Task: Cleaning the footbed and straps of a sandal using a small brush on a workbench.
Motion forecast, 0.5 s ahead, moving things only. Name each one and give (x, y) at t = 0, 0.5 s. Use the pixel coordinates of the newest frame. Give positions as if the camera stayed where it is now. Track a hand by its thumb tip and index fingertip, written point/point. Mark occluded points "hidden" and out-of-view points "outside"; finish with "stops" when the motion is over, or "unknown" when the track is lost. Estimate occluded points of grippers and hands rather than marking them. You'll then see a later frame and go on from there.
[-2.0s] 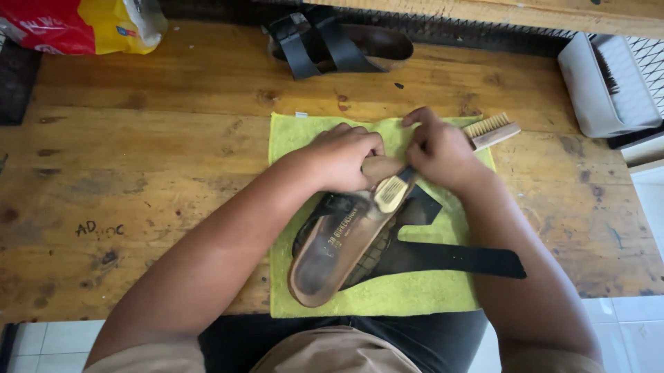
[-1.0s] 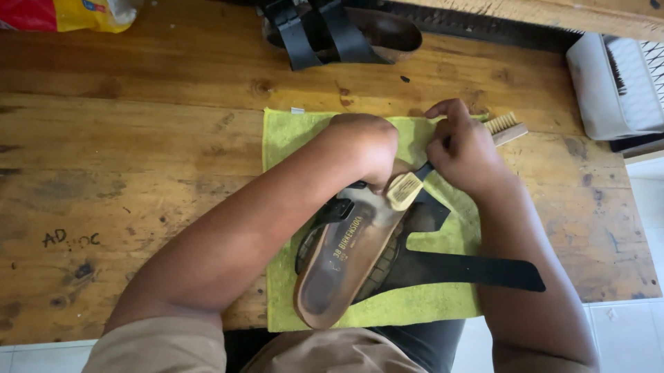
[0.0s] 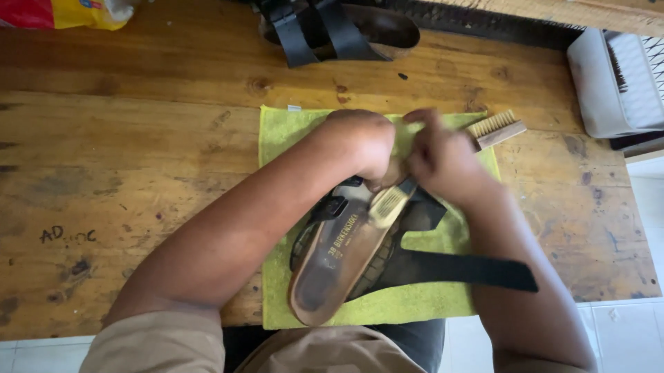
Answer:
small brush with black handle and cream head: (408, 186) (422, 171)
right hand: (414, 157)/(407, 121) (430, 143)/(429, 109)

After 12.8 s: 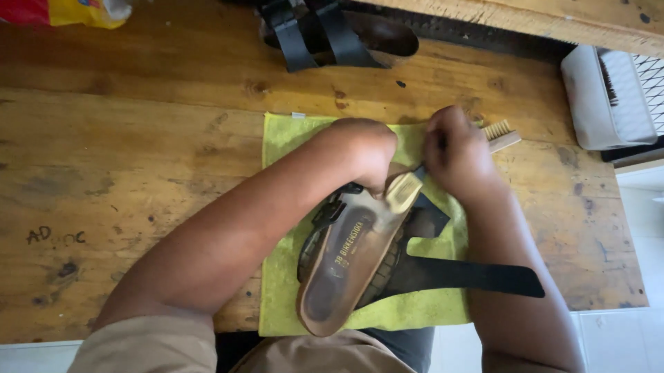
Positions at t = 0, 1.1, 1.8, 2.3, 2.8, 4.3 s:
black-strapped sandal with brown footbed: (355, 247) (355, 243) (378, 227) (371, 204) (348, 171) (392, 178)
small brush with black handle and cream head: (420, 173) (443, 169) (492, 146) (519, 130) (477, 143) (453, 123)
left hand: (377, 197)/(375, 169) (377, 198)/(369, 167) (341, 170)/(353, 148) (303, 216)/(314, 154) (318, 232)/(277, 182) (277, 236)/(302, 194)
right hand: (421, 142)/(422, 131) (458, 131)/(453, 147) (528, 109)/(501, 133) (530, 117)/(508, 130) (520, 113)/(474, 135) (426, 161)/(423, 164)

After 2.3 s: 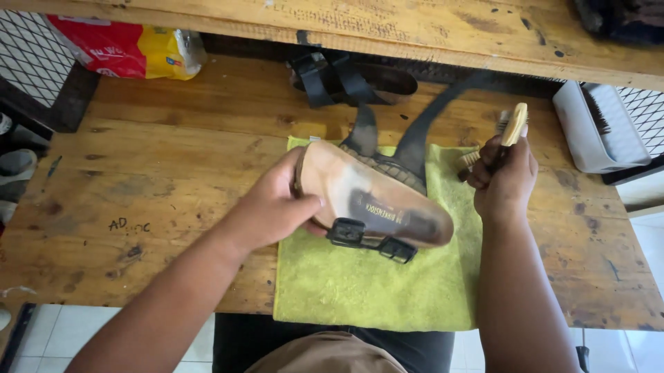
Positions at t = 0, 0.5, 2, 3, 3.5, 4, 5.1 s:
black-strapped sandal with brown footbed: (371, 199) (354, 175) (396, 189) (384, 193) (375, 175) (373, 177) (372, 181)
small brush with black handle and cream head: (505, 147) (467, 157) (445, 141) (425, 156) (437, 145) (401, 207) (396, 222)
left hand: (316, 205)/(327, 161) (329, 223)/(298, 183) (295, 213)/(315, 187) (373, 144)/(357, 149) (351, 124)/(344, 131) (346, 132)/(342, 122) (367, 175)/(363, 132)
right hand: (514, 136)/(496, 147) (500, 131)/(464, 151) (424, 174)/(422, 176) (402, 178)/(410, 174) (441, 163)/(437, 137) (414, 231)/(404, 203) (410, 249)/(396, 220)

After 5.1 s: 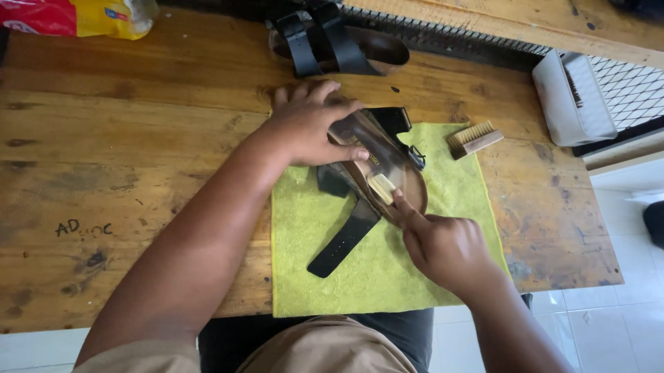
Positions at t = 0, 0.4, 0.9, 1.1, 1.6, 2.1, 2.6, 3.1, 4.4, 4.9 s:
small brush with black handle and cream head: (397, 204) (404, 212) (394, 201) (403, 213) (394, 202) (395, 202) (397, 202) (422, 182) (388, 200) (392, 218)
left hand: (372, 156)/(361, 107) (370, 160)/(359, 108) (368, 161)/(358, 108) (368, 162)/(357, 109) (365, 159)/(357, 109) (362, 136)/(358, 110) (362, 136)/(356, 108) (363, 137)/(357, 107) (358, 134)/(360, 101) (357, 134)/(362, 103)
right hand: (413, 231)/(398, 202) (417, 238)/(402, 206) (409, 233)/(396, 200) (413, 240)/(401, 207) (410, 233)/(397, 198) (406, 232)/(395, 197) (410, 233)/(397, 199) (435, 208)/(420, 183) (397, 236)/(388, 199) (398, 250)/(390, 212)

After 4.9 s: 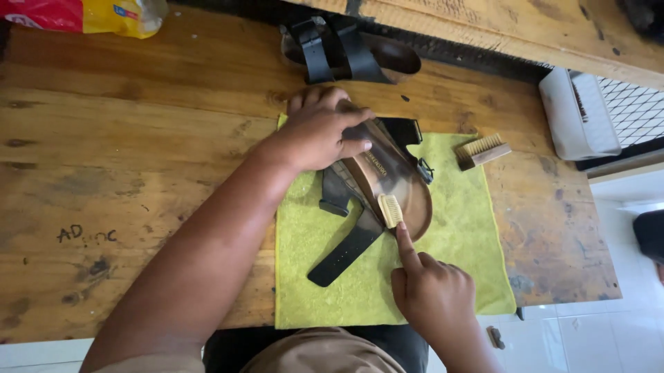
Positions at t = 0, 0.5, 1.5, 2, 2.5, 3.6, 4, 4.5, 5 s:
small brush with black handle and cream head: (400, 230) (395, 209) (395, 205) (403, 225) (391, 205) (395, 212) (403, 224) (393, 207) (402, 222)
right hand: (405, 262)/(398, 223) (406, 246)/(394, 210) (414, 241)/(395, 204) (419, 255)/(401, 216) (405, 242)/(392, 204) (408, 248)/(395, 210) (416, 255)/(401, 219) (409, 243)/(394, 206) (418, 254)/(400, 217)

